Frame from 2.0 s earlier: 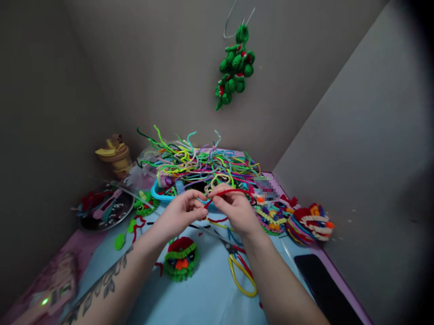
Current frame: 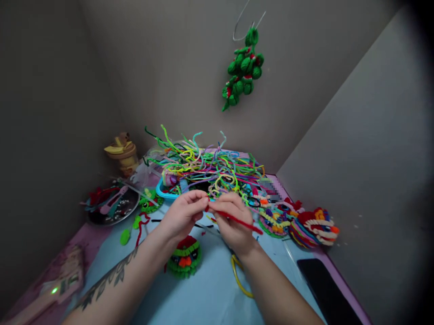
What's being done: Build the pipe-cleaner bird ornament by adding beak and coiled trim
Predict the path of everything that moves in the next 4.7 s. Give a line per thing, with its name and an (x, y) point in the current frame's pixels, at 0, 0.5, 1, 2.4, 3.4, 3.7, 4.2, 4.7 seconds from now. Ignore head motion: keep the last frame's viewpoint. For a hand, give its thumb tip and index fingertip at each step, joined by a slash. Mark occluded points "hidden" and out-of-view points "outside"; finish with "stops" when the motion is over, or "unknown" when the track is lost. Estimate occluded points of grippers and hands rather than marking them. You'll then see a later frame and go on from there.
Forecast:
red pipe cleaner: (229, 217) (225, 211) (222, 196) (224, 194) (224, 192) (224, 191) (224, 189) (217, 191)
left hand: (213, 200)/(208, 200) (208, 196)/(203, 195) (206, 195)/(203, 201) (205, 195)/(203, 202) (207, 199)/(207, 203) (209, 198)/(209, 205) (213, 203)/(213, 200) (212, 209)/(212, 210)
right hand: (213, 205)/(207, 208) (209, 204)/(205, 199) (209, 202)/(208, 197) (214, 196)/(215, 197) (216, 194)/(214, 196) (217, 193)/(215, 197) (216, 197)/(215, 204) (213, 199)/(213, 201)

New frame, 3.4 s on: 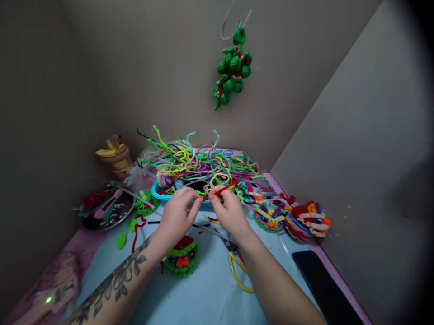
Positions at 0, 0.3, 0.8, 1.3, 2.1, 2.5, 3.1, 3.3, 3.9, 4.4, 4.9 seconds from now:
red pipe cleaner: (218, 191) (218, 190) (218, 188) (211, 191) (217, 206) (213, 200) (204, 187) (201, 188) (199, 189) (215, 192) (214, 192)
left hand: (201, 199)/(202, 204) (203, 198)/(204, 206) (208, 203)/(208, 200) (207, 208)/(207, 210) (201, 197)/(196, 196) (196, 194)/(193, 194) (199, 193)/(196, 195) (201, 195)/(198, 198) (204, 204)/(204, 212) (206, 206)/(205, 214) (201, 202)/(199, 210)
right hand: (210, 193)/(209, 196) (211, 193)/(209, 197) (211, 196)/(210, 203) (207, 199)/(208, 201) (200, 205)/(197, 202) (194, 207)/(198, 195) (199, 200)/(201, 198) (206, 195)/(206, 194) (205, 199)/(203, 196) (209, 196)/(213, 198) (209, 194)/(212, 197)

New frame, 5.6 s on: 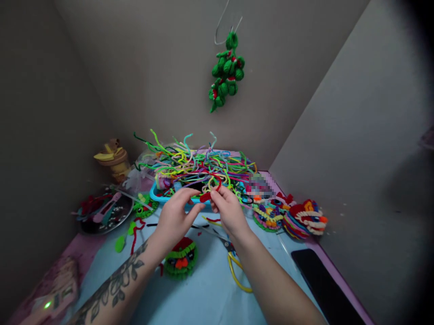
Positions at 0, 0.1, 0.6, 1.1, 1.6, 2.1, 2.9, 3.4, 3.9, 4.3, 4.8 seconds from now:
red pipe cleaner: (209, 193) (208, 194) (206, 196) (210, 193) (209, 195) (218, 196) (214, 200) (213, 194) (214, 192) (212, 197) (206, 196)
left hand: (201, 204)/(200, 196) (201, 204)/(200, 195) (201, 206)/(202, 199) (202, 202)/(204, 199) (205, 206)/(200, 214) (202, 203)/(197, 211) (198, 196)/(196, 202) (202, 200)/(203, 200) (202, 200)/(202, 208) (195, 193)/(193, 199) (194, 191)/(193, 195)
right hand: (210, 189)/(211, 195) (210, 190)/(210, 196) (207, 192)/(210, 199) (207, 194)/(208, 200) (205, 196)/(205, 198) (208, 197)/(208, 197) (202, 199)/(200, 196) (205, 195)/(205, 195) (206, 196)/(207, 197) (205, 199)/(206, 197) (203, 198)/(204, 196)

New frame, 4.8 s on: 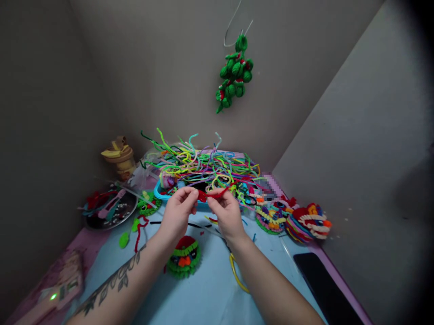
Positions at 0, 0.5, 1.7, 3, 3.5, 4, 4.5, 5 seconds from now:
red pipe cleaner: (212, 196) (211, 188) (208, 187) (207, 194) (215, 197) (214, 202) (216, 198) (208, 198)
left hand: (199, 190)/(198, 194) (203, 193)/(201, 194) (203, 194)/(201, 196) (207, 206)/(207, 210) (206, 203)/(203, 210) (202, 195)/(200, 200) (205, 197)/(206, 200) (204, 199)/(203, 210)

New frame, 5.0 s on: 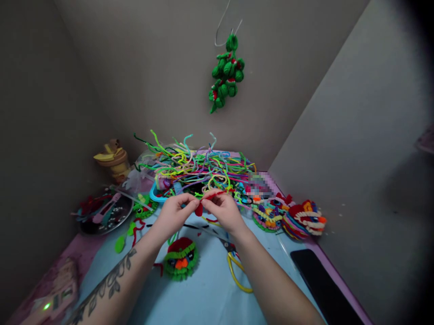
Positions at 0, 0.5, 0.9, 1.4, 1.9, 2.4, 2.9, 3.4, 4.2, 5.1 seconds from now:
left hand: (200, 202)/(199, 213) (199, 198)/(199, 200) (200, 201)/(201, 204) (200, 202)/(201, 202) (199, 201)/(199, 209) (195, 194)/(194, 199) (196, 194)/(196, 195) (194, 196)/(195, 203) stops

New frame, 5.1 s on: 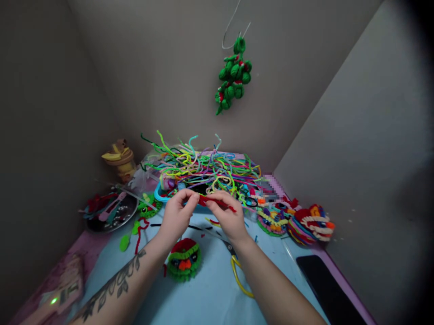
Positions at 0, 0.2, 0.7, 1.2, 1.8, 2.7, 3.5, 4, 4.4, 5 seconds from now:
left hand: (199, 195)/(198, 202) (200, 194)/(199, 201) (201, 199)/(203, 193) (200, 205)/(202, 203) (199, 203)/(203, 200) (200, 200)/(202, 203) (199, 201)/(197, 207) (202, 197)/(201, 203) (207, 204)/(206, 197) (207, 201)/(203, 197)

